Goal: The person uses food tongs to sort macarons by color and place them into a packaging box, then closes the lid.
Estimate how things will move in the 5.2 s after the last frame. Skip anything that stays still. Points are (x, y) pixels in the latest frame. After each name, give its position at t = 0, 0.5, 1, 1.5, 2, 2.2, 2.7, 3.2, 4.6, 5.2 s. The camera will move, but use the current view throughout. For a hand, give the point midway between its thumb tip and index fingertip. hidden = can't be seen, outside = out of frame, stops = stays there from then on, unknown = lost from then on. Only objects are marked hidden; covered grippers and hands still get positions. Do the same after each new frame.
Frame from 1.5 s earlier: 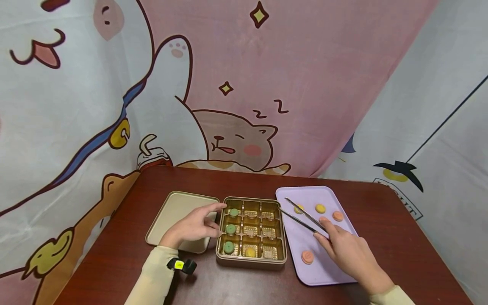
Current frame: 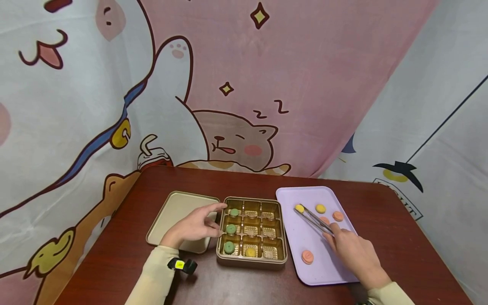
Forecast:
metal food tongs: (318, 223) (318, 223) (318, 223) (317, 220) (313, 216) (309, 217) (296, 227) (283, 236) (287, 231) (305, 222)
yellow macaron: (300, 208) (300, 207) (300, 207) (299, 204) (293, 199) (289, 199) (271, 209) (257, 221) (249, 232) (249, 232)
right hand: (335, 235) (335, 235) (334, 235) (334, 233) (330, 229) (326, 229) (312, 239) (300, 244) (303, 241) (320, 232)

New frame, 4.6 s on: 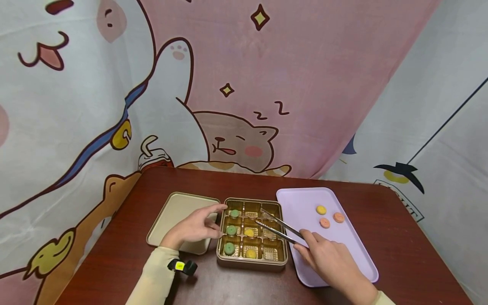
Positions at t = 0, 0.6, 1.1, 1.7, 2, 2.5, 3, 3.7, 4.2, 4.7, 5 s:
metal food tongs: (287, 232) (306, 223) (320, 219) (333, 219) (338, 222) (340, 224) (340, 224) (339, 223) (336, 217) (327, 213) (314, 215)
yellow macaron: (321, 209) (321, 209) (321, 209) (321, 209) (321, 209) (322, 209) (322, 209) (320, 207) (317, 199) (308, 194) (294, 197)
right hand: (303, 242) (320, 234) (337, 230) (350, 232) (355, 233) (356, 237) (356, 238) (355, 237) (352, 231) (341, 224) (330, 228)

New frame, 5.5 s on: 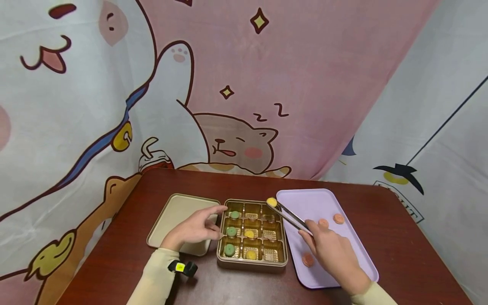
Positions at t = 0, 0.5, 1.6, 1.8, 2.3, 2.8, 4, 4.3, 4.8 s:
metal food tongs: (294, 221) (282, 225) (283, 224) (284, 225) (295, 226) (317, 225) (344, 241) stops
yellow macaron: (271, 202) (257, 207) (253, 217) stops
right hand: (311, 233) (297, 235) (299, 236) (300, 236) (311, 237) (331, 236) (361, 258) stops

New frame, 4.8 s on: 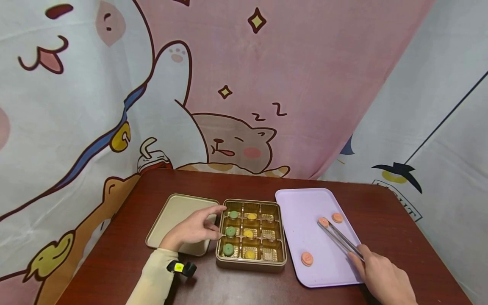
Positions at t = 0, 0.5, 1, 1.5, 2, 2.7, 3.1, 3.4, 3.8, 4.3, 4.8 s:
metal food tongs: (343, 241) (343, 239) (338, 237) (329, 237) (317, 245) (304, 261) (304, 260) (305, 259) (318, 258) (332, 260) (338, 266)
pink macaron: (323, 222) (322, 220) (317, 216) (306, 217) (291, 224) (274, 246) (269, 253) stops
right hand: (359, 258) (358, 256) (354, 252) (345, 254) (333, 261) (322, 275) (320, 274) (323, 272) (334, 271) (350, 274) (356, 281)

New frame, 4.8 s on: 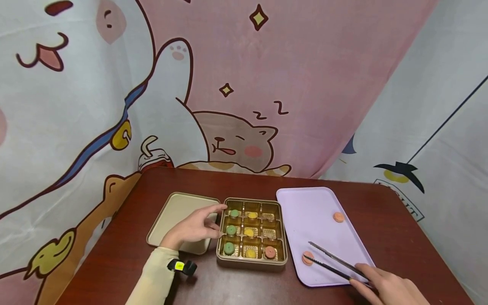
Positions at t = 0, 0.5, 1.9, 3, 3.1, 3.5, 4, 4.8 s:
metal food tongs: (339, 266) (337, 271) (335, 269) (322, 249) (319, 247) (306, 240) (300, 239) (309, 236)
pink macaron: (308, 258) (308, 258) (307, 253) (295, 233) (292, 231) (279, 225) (272, 231) (271, 233)
right hand: (357, 281) (354, 285) (352, 282) (341, 262) (338, 259) (323, 250) (318, 249) (324, 246)

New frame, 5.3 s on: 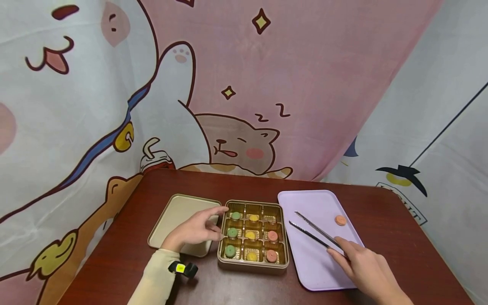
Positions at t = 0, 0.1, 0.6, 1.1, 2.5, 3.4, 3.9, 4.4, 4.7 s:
metal food tongs: (321, 236) (324, 235) (340, 235) (354, 234) (360, 240) (359, 239) (356, 235) (351, 231) (340, 229)
pink macaron: (340, 220) (340, 220) (340, 220) (340, 220) (340, 220) (338, 220) (336, 215) (330, 210) (318, 208)
right hand: (337, 249) (340, 248) (356, 250) (372, 249) (375, 254) (373, 254) (372, 250) (368, 244) (355, 240)

